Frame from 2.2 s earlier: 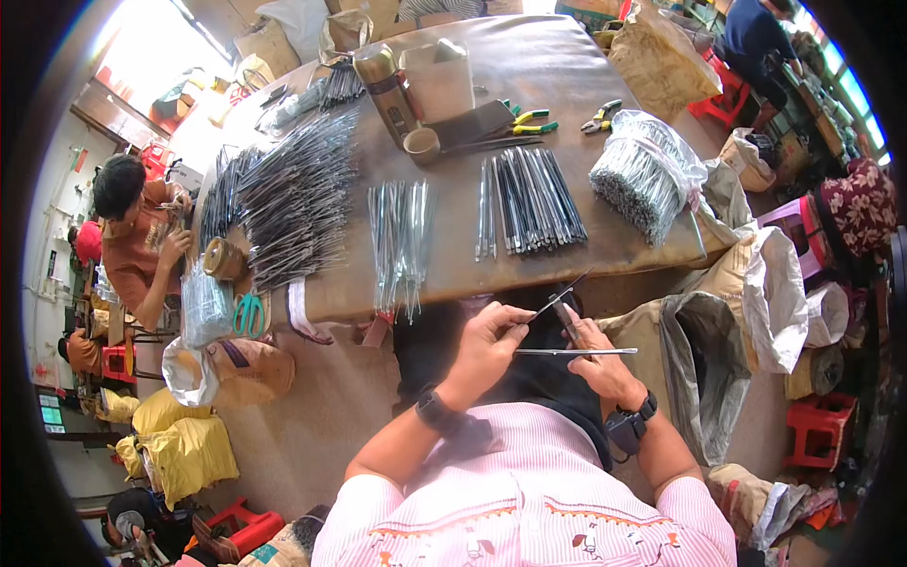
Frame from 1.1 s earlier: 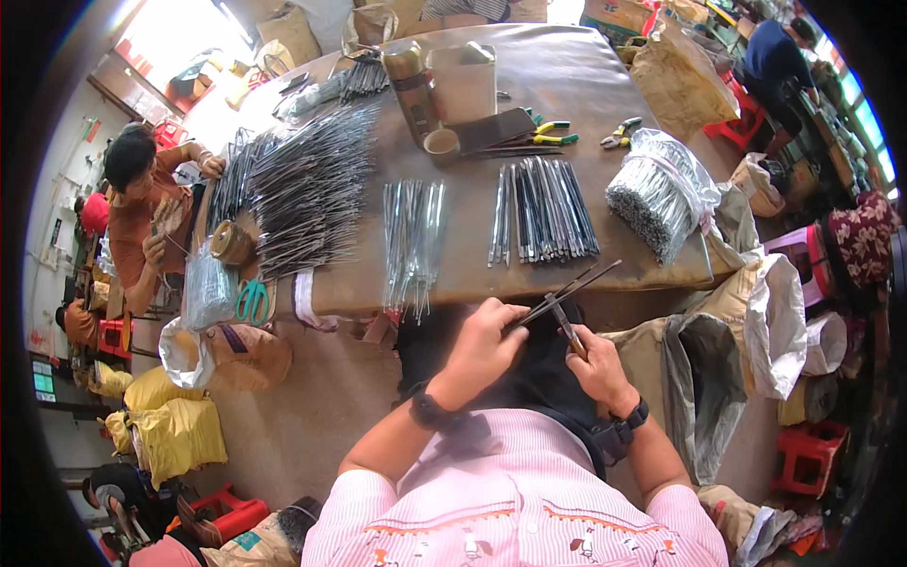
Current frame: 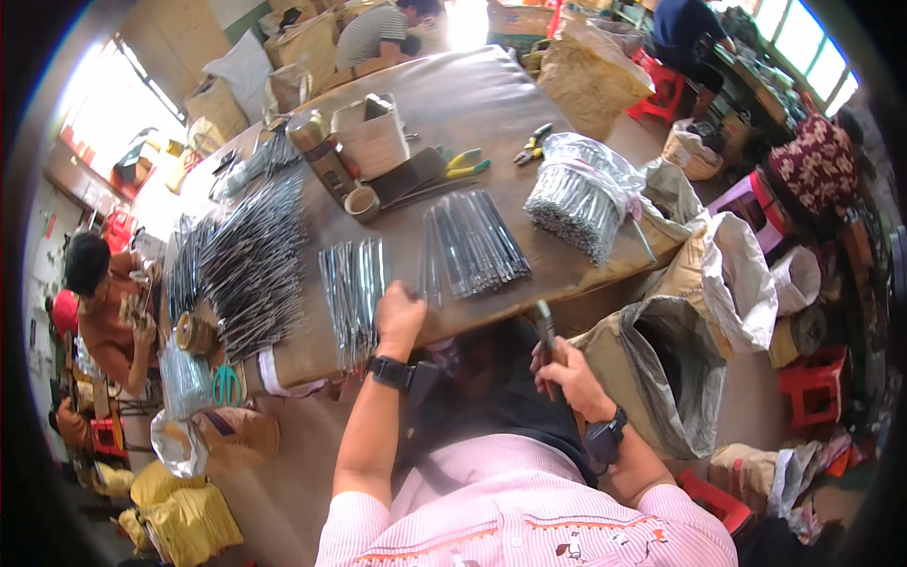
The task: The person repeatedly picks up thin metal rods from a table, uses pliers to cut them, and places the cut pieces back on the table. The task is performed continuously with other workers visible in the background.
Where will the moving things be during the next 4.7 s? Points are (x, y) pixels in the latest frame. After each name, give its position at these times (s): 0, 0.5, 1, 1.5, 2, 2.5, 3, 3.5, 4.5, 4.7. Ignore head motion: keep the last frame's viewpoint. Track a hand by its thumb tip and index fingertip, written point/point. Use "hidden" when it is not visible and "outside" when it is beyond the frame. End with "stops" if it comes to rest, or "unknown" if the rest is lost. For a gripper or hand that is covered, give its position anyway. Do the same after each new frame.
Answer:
brown-handled pliers: (546, 336) (630, 283) (626, 278) (616, 270) (581, 317) (573, 330) (582, 325) (560, 325) (554, 338) (537, 351)
hinged metal rod: hidden (428, 267) (406, 267) (438, 299) (476, 333) (468, 331) (470, 349) (493, 332) (515, 323) (518, 325)
thin silver wire: hidden hidden hidden (612, 244) (570, 311) (563, 325) (536, 332) (533, 340) hidden hidden
left hand: (418, 300)/(406, 293) (411, 308)/(413, 302) (397, 327)/(400, 310) (424, 340)/(430, 327) (494, 367)/(491, 352) (498, 368)/(490, 357) (488, 376)/(488, 361) (512, 384)/(518, 372) (494, 351)/(504, 337) (494, 352)/(503, 338)
right hand: (543, 368)/(537, 354) (619, 279)/(616, 272) (608, 272)/(608, 270) (605, 256)/(602, 260) (548, 324)/(552, 318) (534, 339)/(539, 338) (549, 323)/(549, 313) (529, 338)/(533, 331) (553, 397)/(528, 367) (549, 385)/(534, 350)

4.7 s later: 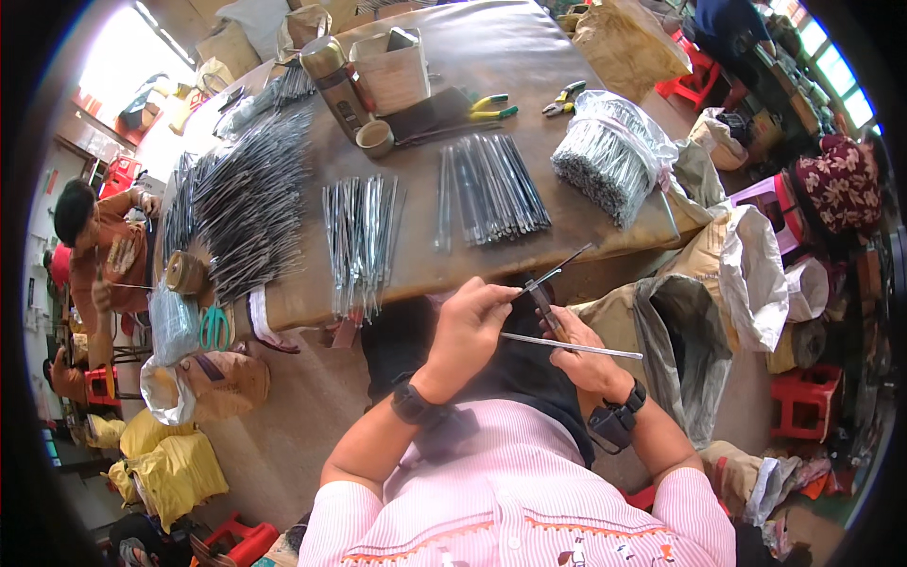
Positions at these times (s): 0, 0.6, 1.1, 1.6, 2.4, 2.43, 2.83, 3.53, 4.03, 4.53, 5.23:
brown-handled pliers: (548, 312) (547, 311) (557, 296) (564, 316) (557, 323) (556, 324) (558, 320) (644, 257) (646, 208) (649, 247) (629, 266)
hinged metal rod: (541, 279) (538, 282) (411, 229) (420, 197) (406, 218) stops
hinged metal rod: hidden hidden hidden hidden hidden hidden (444, 207) (441, 258) (453, 255) (434, 261) (491, 282)
thin silver wire: hidden hidden hidden hidden hidden hidden hidden hidden hidden (634, 241) (601, 260)
left hand: (505, 307)/(517, 293) (507, 309)/(517, 297) (395, 259)/(392, 241) (453, 243)/(436, 233) (406, 250)/(395, 242) (404, 249)/(393, 241) (389, 232)/(389, 225) (423, 305)/(435, 289) (433, 314)/(440, 294) (417, 329)/(424, 307) (474, 341)/(479, 324)
right hand: (558, 350)/(545, 310) (558, 341)/(556, 326) (556, 332)/(548, 311) (559, 352)/(548, 334) (554, 358)/(542, 343) (553, 358)/(541, 343) (554, 357)/(543, 344) (633, 258)/(632, 245) (630, 211)/(638, 204) (639, 239)/(636, 234) (608, 271)/(607, 260)

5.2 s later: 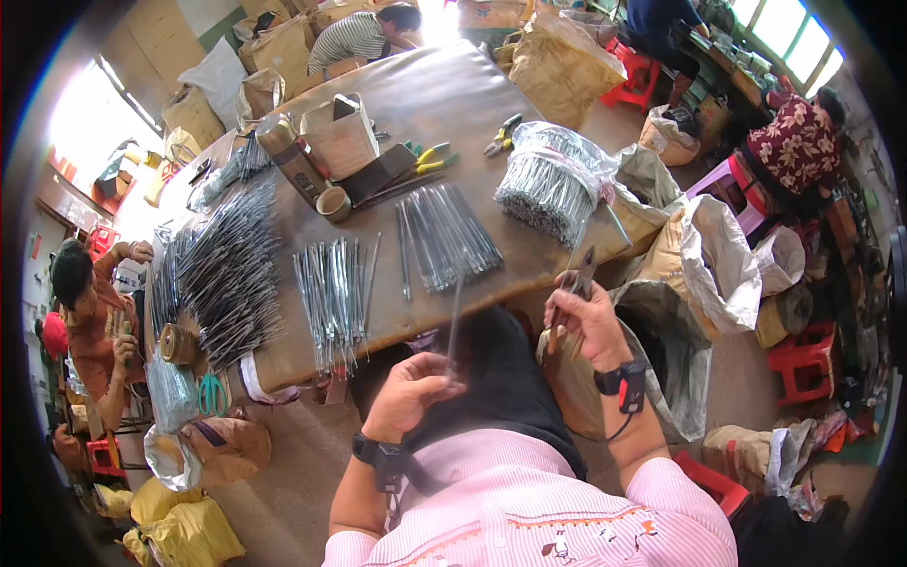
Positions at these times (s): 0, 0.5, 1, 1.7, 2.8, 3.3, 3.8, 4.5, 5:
brown-handled pliers: (580, 285) (516, 323) (521, 327) (532, 311) (522, 358) (519, 354) (509, 354) stops
hinged metal rod: (455, 323) (443, 326) (445, 323) (474, 327) (509, 332) (504, 329) stops
thin silver wire: (552, 284) (517, 310) (518, 318) (504, 340) hidden hidden hidden hidden hidden
left hand: (446, 379)/(448, 362) (472, 375)/(464, 366) (475, 371)/(472, 360) (488, 391)/(493, 373) (485, 361)/(492, 348) (479, 360)/(486, 348) (474, 357)/(482, 344) (474, 354)/(482, 344) (478, 357)/(472, 342)
right hand: (559, 293)/(558, 283) (487, 341)/(493, 334) (486, 345)/(493, 340) (505, 333)/(505, 319) (534, 389)/(510, 378) (530, 394)/(510, 380) (532, 379)/(518, 363) (524, 380)/(519, 370) (525, 373)/(522, 361)

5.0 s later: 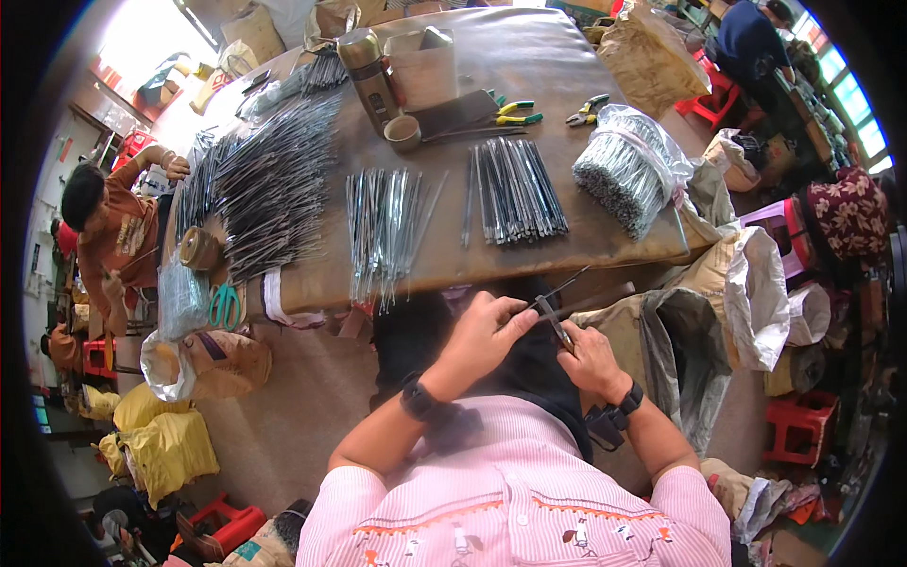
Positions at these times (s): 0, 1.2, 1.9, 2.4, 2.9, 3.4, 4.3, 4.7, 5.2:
brown-handled pliers: (554, 322) (559, 316) (579, 314) (655, 268) (669, 237) (669, 239) (614, 283) (586, 292) (595, 290)
hinged metal rod: (468, 215) (468, 215) (464, 215) (470, 214) (484, 233) (483, 240) (523, 277) (511, 279) (535, 289)
thin silver wire: hidden hidden hidden hidden hidden hidden (591, 285) (575, 292) (552, 320)
left hand: (527, 322)/(523, 305) (387, 250)/(377, 245) (461, 242)/(459, 241) (449, 274)/(452, 265) (458, 296)/(462, 280) (452, 310)/(453, 293) (535, 328)/(531, 313) (523, 326)/(521, 315) (523, 357)/(536, 338)
right hand: (562, 350)/(562, 336) (558, 352)/(547, 339) (572, 348)/(565, 338) (642, 269)/(643, 259) (646, 235)/(654, 231) (664, 223)/(659, 223) (576, 291)/(583, 285) (551, 303)/(557, 294) (563, 307)/(564, 297)

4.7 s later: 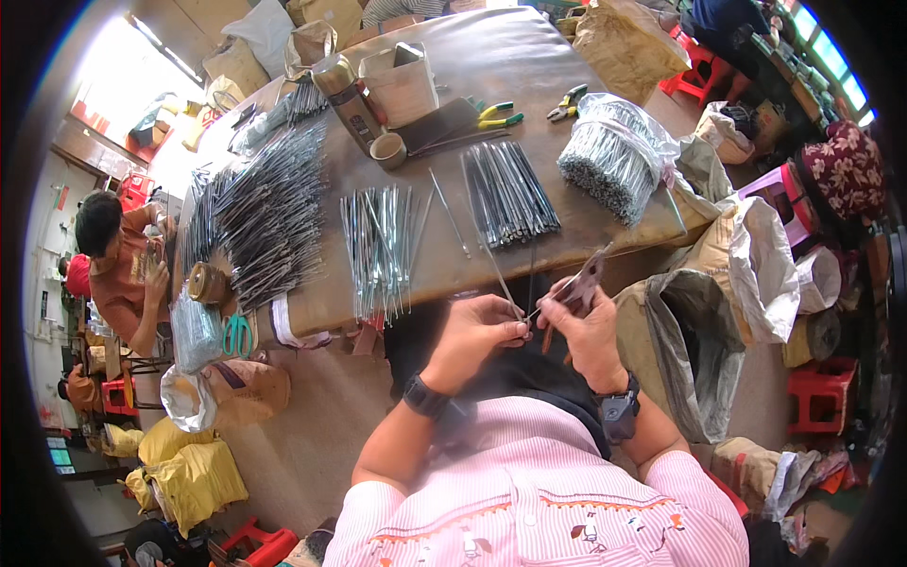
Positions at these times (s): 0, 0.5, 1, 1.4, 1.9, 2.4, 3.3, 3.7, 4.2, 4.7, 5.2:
brown-handled pliers: (581, 285) (590, 282) (578, 289) (578, 298) (599, 312) (591, 313) (566, 329) (557, 326) (552, 321) (553, 310) (557, 305)
hinged metal rod: (502, 281) (526, 288) (528, 285) (496, 325) (515, 319) (553, 329) (550, 304) (545, 299) (543, 292) (539, 292) (393, 237)
thin silver wire: (570, 286) (550, 317) hidden hidden hidden hidden hidden hidden hidden hidden hidden
left hand: (523, 326)/(521, 315) (526, 356)/(537, 336) (527, 332)/(534, 332) (533, 335)/(527, 337) (533, 343)/(533, 345) (541, 342)/(547, 336) (524, 326)/(533, 312) (517, 325)/(527, 308) (518, 319)/(525, 309) (502, 326)/(499, 303) (405, 270)/(399, 255)
right hand: (547, 300)/(552, 290) (560, 303)/(560, 292) (546, 303)/(549, 301) (542, 316)/(546, 317) (559, 327)/(559, 314) (554, 320)/(560, 314) (568, 371)/(550, 322) (570, 353)/(555, 314) (565, 349)/(555, 327) (564, 340)/(556, 321) (561, 336)/(548, 317)

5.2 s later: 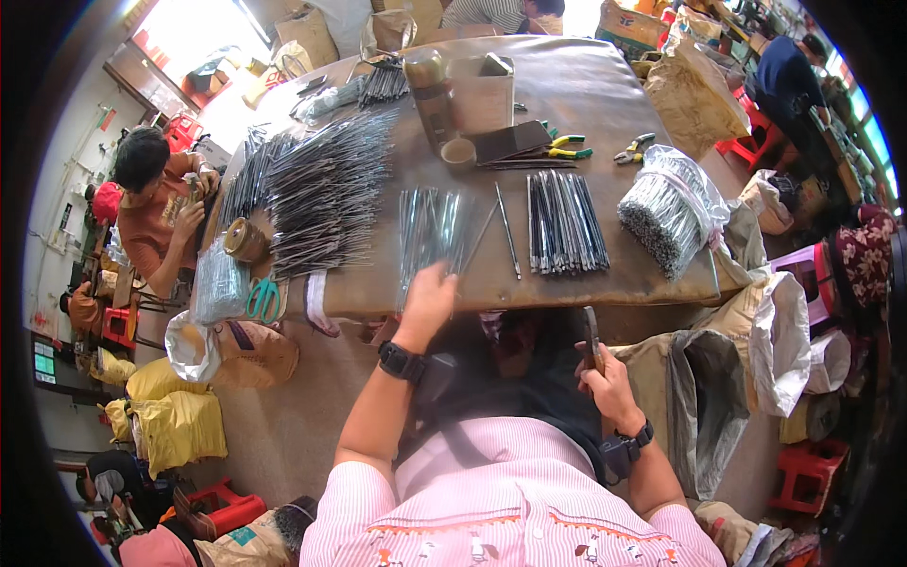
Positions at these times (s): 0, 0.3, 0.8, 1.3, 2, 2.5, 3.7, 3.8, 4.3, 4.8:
brown-handled pliers: (591, 340) (597, 350) (606, 348) (692, 291) (692, 276) (703, 304) (641, 320) (640, 320) (609, 329) (614, 311)
hinged metal rod: (507, 231) (507, 231) (516, 230) (506, 259) (538, 270) (502, 271) (556, 302) (555, 302) (546, 320) (551, 306)
thin silver wire: hidden hidden hidden hidden hidden (690, 275) (617, 324) (616, 324) (607, 322) (560, 351)
left hand: (452, 275)/(447, 259) (473, 274)/(463, 257) (506, 270)/(498, 265) (485, 296)/(487, 287) (513, 308)/(515, 299) (480, 321)/(482, 313) (559, 360)/(557, 346) (560, 360)/(556, 347) (553, 353)/(551, 341) (554, 367)/(555, 356)
right hand: (589, 370)/(579, 350) (591, 383)/(581, 359) (600, 377)/(594, 366) (673, 295)/(678, 289) (669, 274)/(679, 274) (686, 294)/(690, 293) (612, 323)/(615, 318) (609, 324)/(611, 319) (578, 333)/(585, 325) (592, 319)/(592, 310)

